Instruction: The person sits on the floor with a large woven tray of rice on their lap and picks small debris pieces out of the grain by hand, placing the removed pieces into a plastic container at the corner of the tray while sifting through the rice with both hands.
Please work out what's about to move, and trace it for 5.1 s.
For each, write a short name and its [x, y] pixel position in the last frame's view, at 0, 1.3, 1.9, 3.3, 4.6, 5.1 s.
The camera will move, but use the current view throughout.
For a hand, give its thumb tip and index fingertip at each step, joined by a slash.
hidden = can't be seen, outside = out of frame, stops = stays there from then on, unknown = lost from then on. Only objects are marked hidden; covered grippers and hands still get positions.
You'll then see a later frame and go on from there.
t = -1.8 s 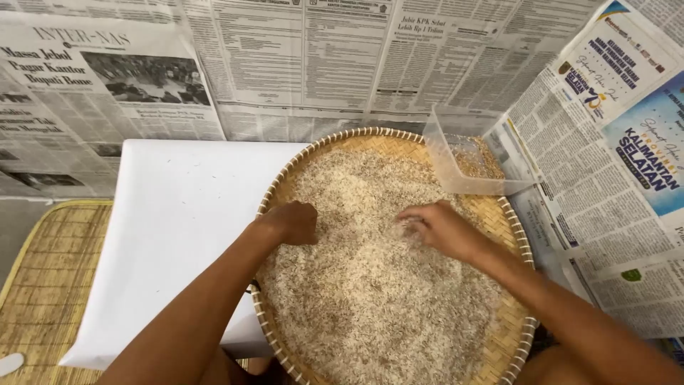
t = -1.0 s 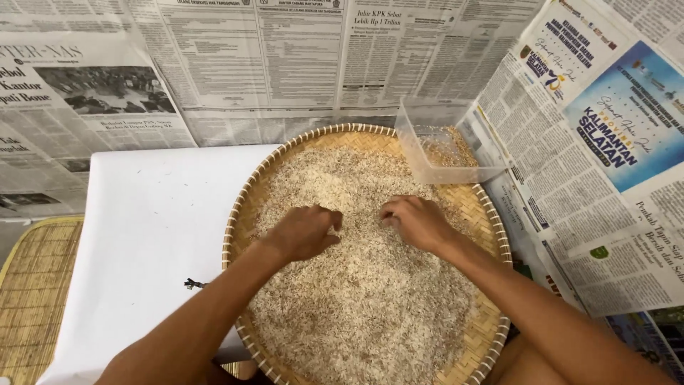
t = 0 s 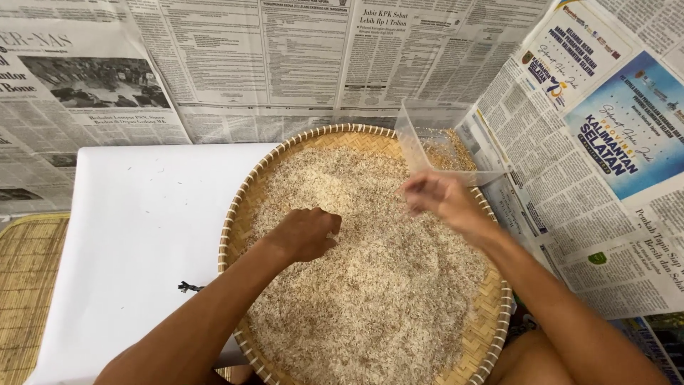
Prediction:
left hand: [329, 244]/[329, 236] [324, 263]/[313, 252] [331, 253]/[326, 252] [355, 302]/[348, 303] [326, 252]/[316, 252] [324, 253]/[314, 252]
right hand: [410, 197]/[404, 187] [403, 233]/[398, 228] [424, 208]/[417, 201] [384, 274]/[377, 276] [377, 235]/[369, 231] [372, 226]/[367, 227]

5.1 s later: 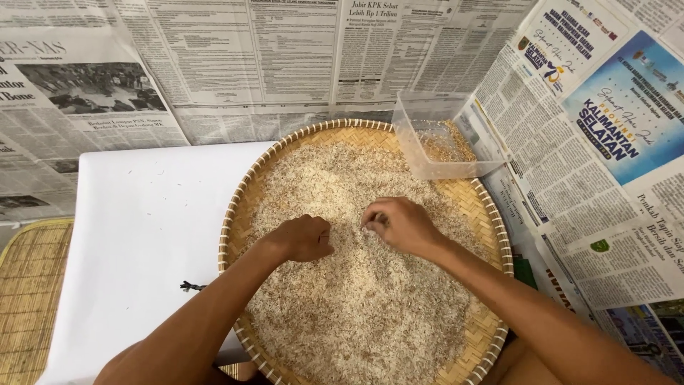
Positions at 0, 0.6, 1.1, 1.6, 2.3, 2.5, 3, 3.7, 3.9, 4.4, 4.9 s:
left hand: [325, 250]/[315, 249] [320, 243]/[316, 250] [318, 226]/[319, 215] [356, 249]/[325, 185] [331, 254]/[338, 245] [333, 243]/[344, 240] [331, 241]/[340, 237] [326, 242]/[326, 242] [331, 240]/[329, 245] [345, 232]/[350, 227] [309, 298]/[298, 298]
right hand: [372, 222]/[367, 223] [393, 206]/[386, 204] [418, 196]/[407, 185] [352, 214]/[384, 175] [400, 254]/[379, 242] [419, 233]/[391, 219] [400, 257]/[395, 257] [399, 250]/[391, 253] [399, 250]/[393, 256] [392, 228]/[381, 228] [447, 149]/[450, 137]

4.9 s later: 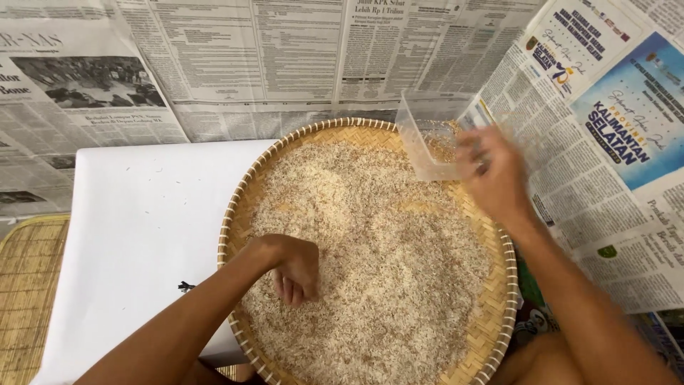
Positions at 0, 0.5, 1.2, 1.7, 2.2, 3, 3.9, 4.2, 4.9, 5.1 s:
left hand: [313, 304]/[302, 303] [341, 261]/[326, 259] [346, 251]/[347, 236] [356, 253]/[358, 247] [402, 331]/[420, 281] [320, 236]/[316, 226] [338, 233]/[345, 221] [342, 235]/[351, 225] [308, 221]/[323, 210] [316, 225]/[328, 215]
right hand: [457, 153]/[460, 141] [380, 235]/[369, 230] [397, 214]/[386, 204] [413, 207]/[405, 204] [455, 144]/[446, 130] [386, 216]/[378, 211] [408, 217]/[394, 196] [429, 180]/[417, 161] [369, 234]/[362, 233] [371, 225]/[361, 223]

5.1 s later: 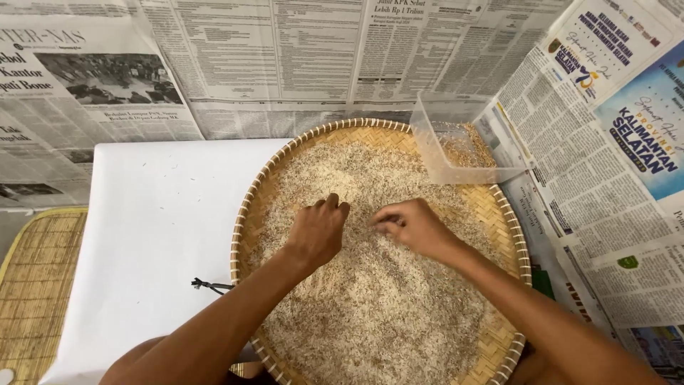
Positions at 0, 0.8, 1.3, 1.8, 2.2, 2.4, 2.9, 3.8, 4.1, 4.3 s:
left hand: [327, 225]/[339, 215] [335, 229]/[343, 220] [335, 229]/[340, 219] [337, 229]/[341, 220] [338, 230]/[342, 220] [342, 232]/[346, 222] [415, 368]/[429, 307] [375, 250]/[352, 216] [383, 259]/[364, 216] [357, 254]/[362, 243]
right hand: [383, 227]/[374, 224] [405, 221]/[397, 208] [402, 217]/[398, 211] [408, 219]/[396, 203] [410, 217]/[401, 202] [481, 134]/[481, 127] [430, 172]/[420, 169] [394, 248]/[380, 234] [422, 224]/[417, 215] [418, 222]/[412, 219]

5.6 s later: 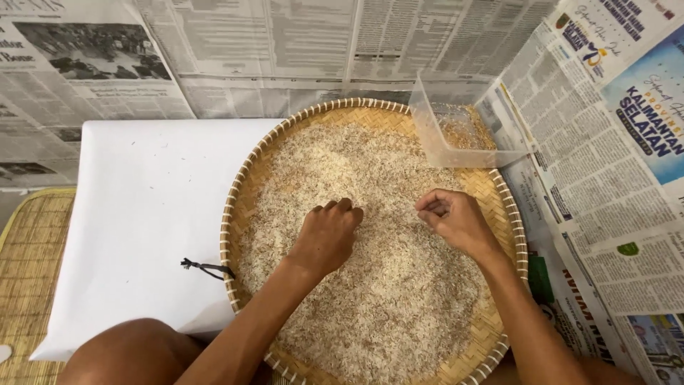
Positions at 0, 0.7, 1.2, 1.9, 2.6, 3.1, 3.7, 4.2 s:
left hand: [343, 236]/[352, 225] [346, 237]/[350, 221] [344, 232]/[349, 217] [345, 238]/[350, 216] [364, 260]/[369, 228] [340, 216]/[348, 212] [330, 236]/[338, 235] [336, 234]/[349, 230]
right hand: [425, 218]/[422, 210] [416, 230]/[409, 230] [421, 213]/[411, 201] [490, 124]/[489, 110] [384, 254]/[376, 229] [405, 220]/[400, 215] [383, 237]/[377, 234] [398, 232]/[393, 226]

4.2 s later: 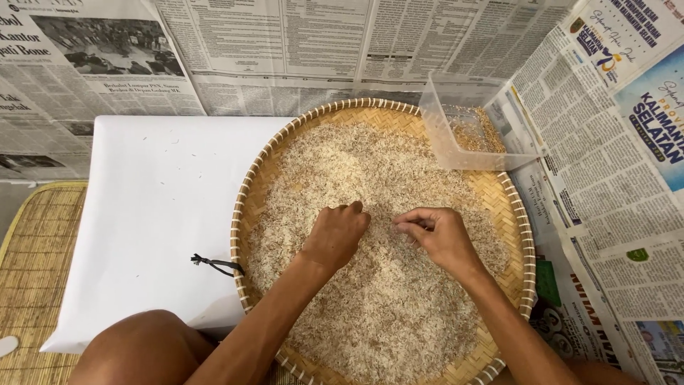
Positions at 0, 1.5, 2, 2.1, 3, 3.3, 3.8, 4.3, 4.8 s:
left hand: [343, 232]/[356, 228] [387, 221]/[393, 198] [388, 235]/[397, 211] [385, 231]/[392, 212] [364, 286]/[352, 246] [373, 257]/[369, 228] [357, 224]/[355, 209] [336, 234]/[335, 216] [372, 236]/[374, 220]
right hand: [407, 231]/[402, 225] [411, 220]/[404, 210] [409, 228]/[395, 224] [409, 227]/[396, 223] [374, 274]/[388, 229] [397, 249]/[382, 220] [405, 221]/[400, 209] [395, 230]/[389, 220] [395, 229]/[390, 221]

